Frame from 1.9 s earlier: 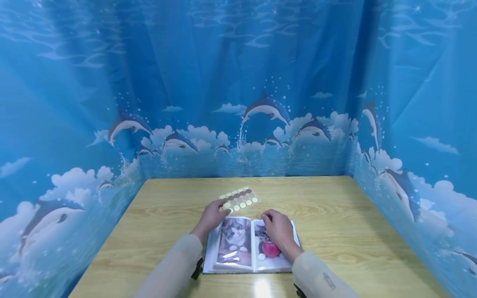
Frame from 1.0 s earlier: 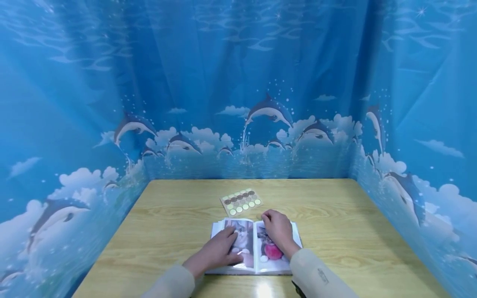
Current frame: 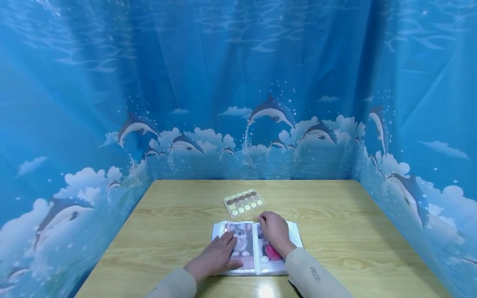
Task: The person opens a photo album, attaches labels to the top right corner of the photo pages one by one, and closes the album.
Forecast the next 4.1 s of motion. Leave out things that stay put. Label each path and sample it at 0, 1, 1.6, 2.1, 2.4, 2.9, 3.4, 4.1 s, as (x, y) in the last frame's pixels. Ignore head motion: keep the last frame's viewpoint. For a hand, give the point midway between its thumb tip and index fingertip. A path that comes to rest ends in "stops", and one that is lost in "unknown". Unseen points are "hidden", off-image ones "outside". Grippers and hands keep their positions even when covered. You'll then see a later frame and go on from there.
right hand: (258, 219) (253, 220) (249, 224) (246, 227) (246, 227) (244, 230) stops

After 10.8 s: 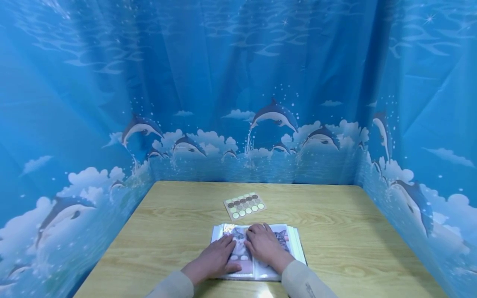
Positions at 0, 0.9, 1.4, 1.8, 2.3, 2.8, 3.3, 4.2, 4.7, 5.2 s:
left hand: (238, 255) (230, 251) (225, 239) (224, 228) (226, 213) (229, 213) (230, 215) (229, 219) (228, 212) (230, 208)
right hand: (244, 236) (246, 237) (255, 226) (261, 218) (265, 209) (266, 208) (267, 207) (264, 209) (264, 208) (269, 205)

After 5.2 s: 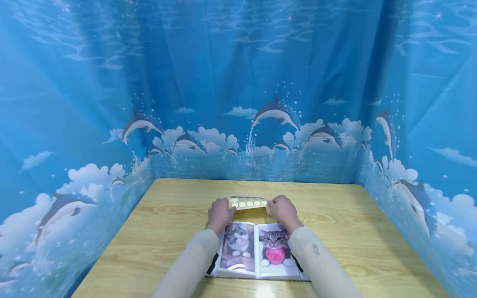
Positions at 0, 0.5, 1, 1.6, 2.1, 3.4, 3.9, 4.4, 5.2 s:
sheet of round sticker labels: (249, 203) (253, 201) (257, 198) (258, 201) (259, 203) (259, 199) (259, 199) (257, 198) (253, 198)
left hand: (231, 207) (234, 203) (237, 200) (238, 201) (242, 202) (247, 204) (247, 204) (246, 205) (251, 206)
right hand: (270, 204) (274, 204) (278, 208) (278, 213) (278, 214) (279, 217) (279, 213) (277, 202) (256, 204)

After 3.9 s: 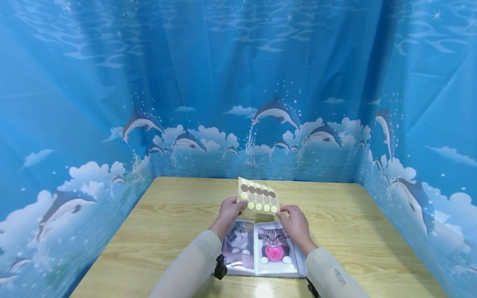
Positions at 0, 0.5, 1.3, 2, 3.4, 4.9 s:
right hand: (278, 212) (276, 200) (256, 202) (253, 205) (255, 207) (261, 203)

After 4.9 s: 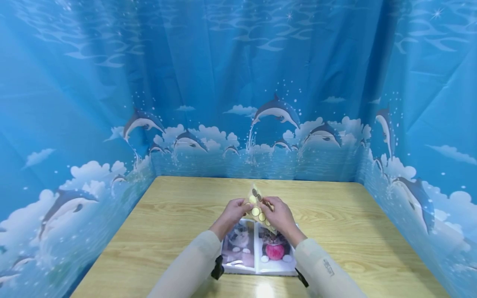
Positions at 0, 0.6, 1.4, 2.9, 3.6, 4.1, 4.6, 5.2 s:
left hand: (254, 206) (251, 201) (237, 199) (232, 195) (238, 200) (241, 199) stops
right hand: (261, 202) (277, 202) (281, 200) (276, 202) (281, 203) (279, 204) stops

